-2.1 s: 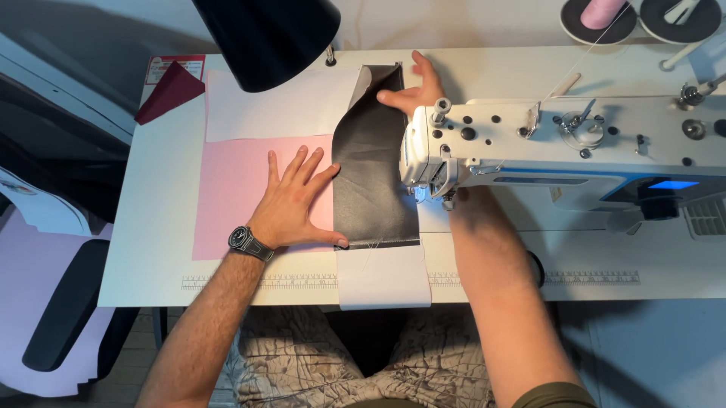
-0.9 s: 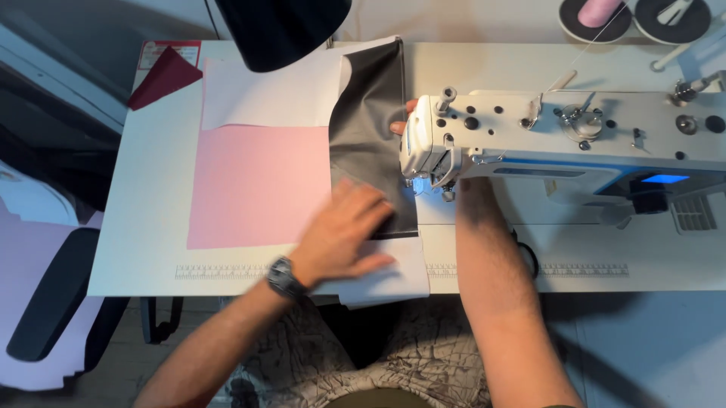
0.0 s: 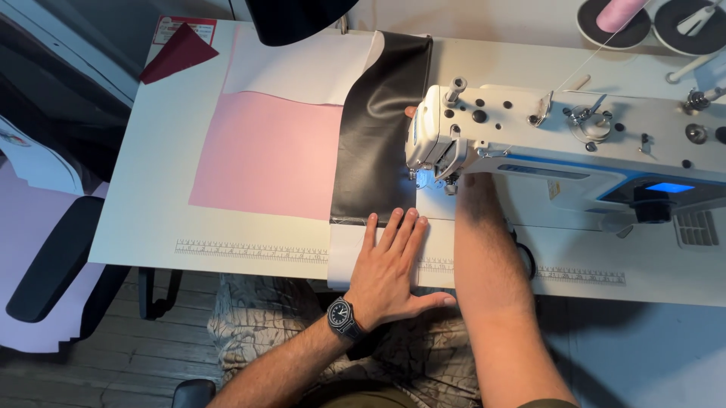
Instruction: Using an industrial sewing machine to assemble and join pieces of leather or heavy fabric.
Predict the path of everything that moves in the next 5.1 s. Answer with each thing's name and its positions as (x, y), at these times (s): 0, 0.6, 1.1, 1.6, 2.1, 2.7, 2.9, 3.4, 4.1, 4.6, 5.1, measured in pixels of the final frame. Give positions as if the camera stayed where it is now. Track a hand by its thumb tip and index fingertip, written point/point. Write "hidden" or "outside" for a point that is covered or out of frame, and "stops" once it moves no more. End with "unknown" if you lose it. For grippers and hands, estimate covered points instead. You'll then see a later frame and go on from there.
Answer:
pink, black and white stitched leather panel assembly: (340, 150) (339, 149) (339, 147) (341, 142) (344, 137) (345, 136) (347, 132) (354, 130) (340, 143) (341, 142) (339, 135)
left hand: (451, 303)/(420, 219) (453, 304)/(421, 217) (452, 300)/(420, 214) (453, 295)/(418, 208) (449, 291)/(423, 205) (436, 285)/(409, 217) (434, 280)/(408, 213) (427, 258)/(408, 199) (350, 230)/(320, 166) (282, 207)/(263, 168) (256, 157)/(216, 131)
right hand: (450, 131)/(422, 89) (432, 131)/(422, 92) (426, 121)/(427, 90) (421, 115)/(425, 92) (411, 87)/(425, 81) (407, 86)/(414, 85) (409, 80)/(422, 73) (413, 78)/(417, 74) (436, 110)/(438, 99) (407, 115)/(406, 103) (408, 76)/(427, 70)

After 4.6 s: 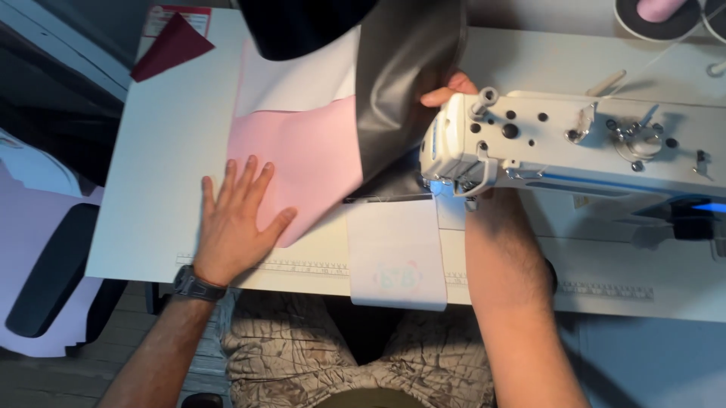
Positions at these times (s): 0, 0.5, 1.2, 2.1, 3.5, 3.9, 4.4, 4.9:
pink, black and white stitched leather panel assembly: (355, 142) (350, 129) (340, 129) (348, 124) (349, 133) (349, 128) (349, 125) (348, 121)
left hand: (291, 212)/(269, 169) (261, 156)/(216, 127) (320, 175)/(302, 143) (332, 166)/(284, 105) (349, 184)/(341, 123) (348, 183)/(341, 116) stops
right hand: (431, 113)/(429, 98) (428, 62)/(447, 54) (452, 47)/(439, 24) (485, 136)/(503, 106) (387, 291)/(419, 244) (379, 288)/(407, 240) (376, 284)/(406, 236) (560, 240)/(594, 225)

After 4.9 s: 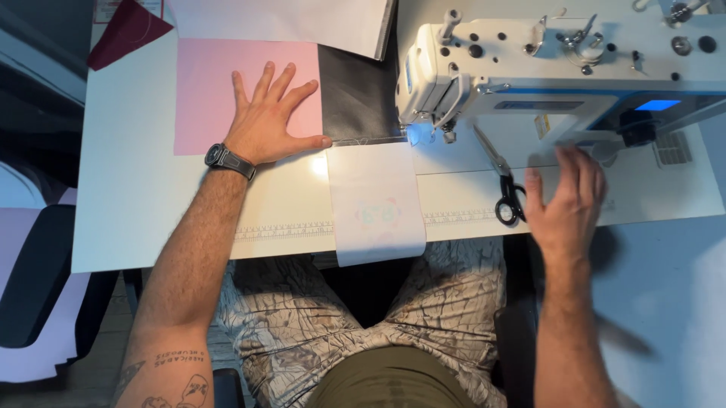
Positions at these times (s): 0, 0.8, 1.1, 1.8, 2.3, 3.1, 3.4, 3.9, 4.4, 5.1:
left hand: (328, 147)/(313, 84) (327, 144)/(311, 82) (327, 145)/(313, 82) (327, 144)/(312, 82) (326, 142)/(312, 80) (328, 139)/(311, 78) (336, 158)/(315, 95) (334, 173)/(302, 100) stops
right hand: (530, 169)/(557, 151) (542, 187)/(569, 173) (542, 184)/(569, 174) (419, 249)/(435, 211) (390, 233)/(404, 190) (383, 237)/(405, 185) (405, 229)/(423, 188) (552, 187)/(567, 173) (553, 184)/(559, 179) (545, 183)/(566, 175)

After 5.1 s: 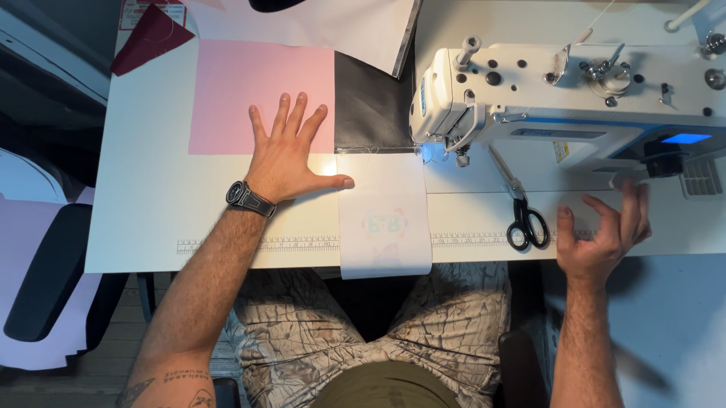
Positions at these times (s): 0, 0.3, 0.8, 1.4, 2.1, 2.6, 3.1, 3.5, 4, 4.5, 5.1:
pink, black and white stitched leather panel assembly: (337, 99) (332, 102) (319, 112) (277, 178) (301, 220) (305, 205) (317, 205) (293, 205) (297, 202) (283, 203) (286, 189)
left hand: (349, 184)/(322, 108) (339, 194)/(312, 113) (262, 219)/(223, 156) (249, 297)/(256, 286) (335, 213)/(351, 199) (337, 190)/(336, 186) (347, 120)/(356, 114) (388, 174)/(361, 192) (386, 184)/(365, 145) (347, 150)/(352, 108) (377, 169)/(344, 140)
right hand: (561, 205)/(584, 198) (541, 262)/(543, 266) (409, 316)/(399, 299) (536, 254)/(523, 208) (555, 257)/(548, 258) (551, 293)/(526, 272) (477, 323)/(476, 334) (385, 315)/(387, 329) (425, 315)/(432, 332) (346, 313)/(329, 304) (414, 253)/(428, 276)

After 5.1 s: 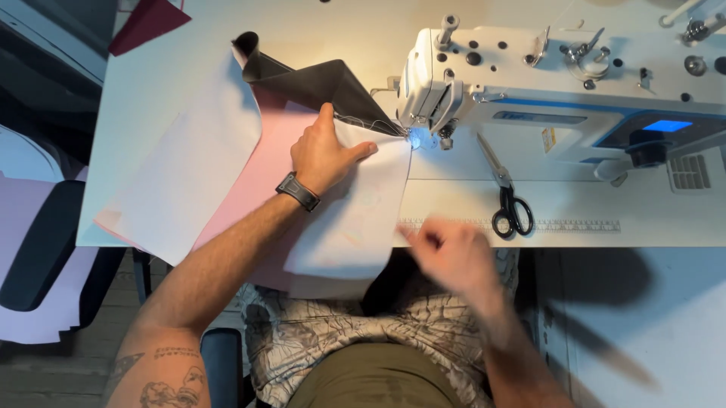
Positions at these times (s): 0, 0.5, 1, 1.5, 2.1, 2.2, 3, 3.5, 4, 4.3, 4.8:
pink, black and white stitched leather panel assembly: (281, 168) (285, 163) (289, 153) (283, 143) (271, 168) (270, 169) (270, 172) (271, 166) (264, 161) (265, 158) (274, 183)
left hand: (370, 150)/(339, 121) (376, 150)/(344, 157) (356, 128)/(354, 121) (346, 180)/(312, 126) (328, 242)/(300, 234) (325, 242)/(297, 240) (301, 296)/(278, 291) (235, 253)/(229, 257) (210, 240)/(211, 249) (210, 225)/(213, 233) (369, 194)/(385, 167)
right hand: (405, 229)/(419, 253) (380, 190)/(393, 148) (371, 187)/(385, 144) (359, 177)/(377, 146) (331, 182)/(376, 143) (329, 183)/(376, 144) (333, 176)/(372, 146) (363, 181)/(368, 181) (318, 249)/(327, 278) (304, 239)/(300, 265) (320, 259)/(323, 274)

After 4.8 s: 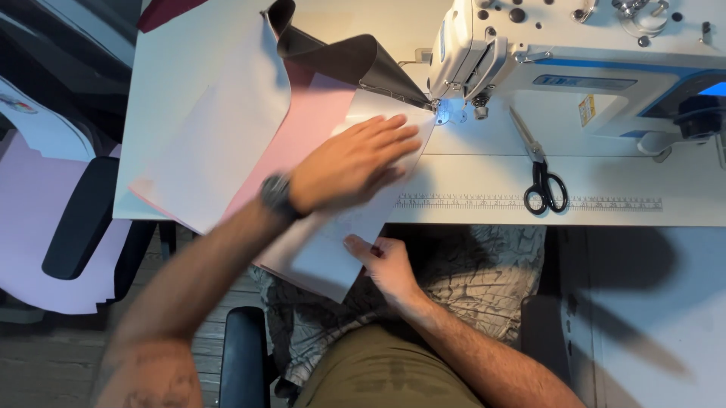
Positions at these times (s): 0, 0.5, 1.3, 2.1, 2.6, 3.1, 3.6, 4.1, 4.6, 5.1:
pink, black and white stitched leather panel assembly: (304, 159) (316, 169) (323, 189) (326, 201) (328, 200) (330, 201) (329, 198) (330, 195) (326, 189) (324, 186)
left hand: (401, 171)/(418, 143) (387, 167)/(407, 127) (413, 173)/(435, 137) (417, 180)/(430, 135) (422, 180)/(430, 129) (412, 162)/(428, 125) (412, 158)/(428, 121) (413, 152)/(426, 118) (359, 199)/(357, 151) (359, 196)/(363, 152)
right hand: (347, 238)/(349, 253) (371, 266)/(375, 265) (399, 289)/(394, 273) (424, 307)/(417, 300) (426, 312)/(422, 298) (431, 308)/(425, 297) (433, 305)/(426, 292) (436, 303)/(430, 293) (431, 307)/(426, 294) (424, 303)/(428, 286)

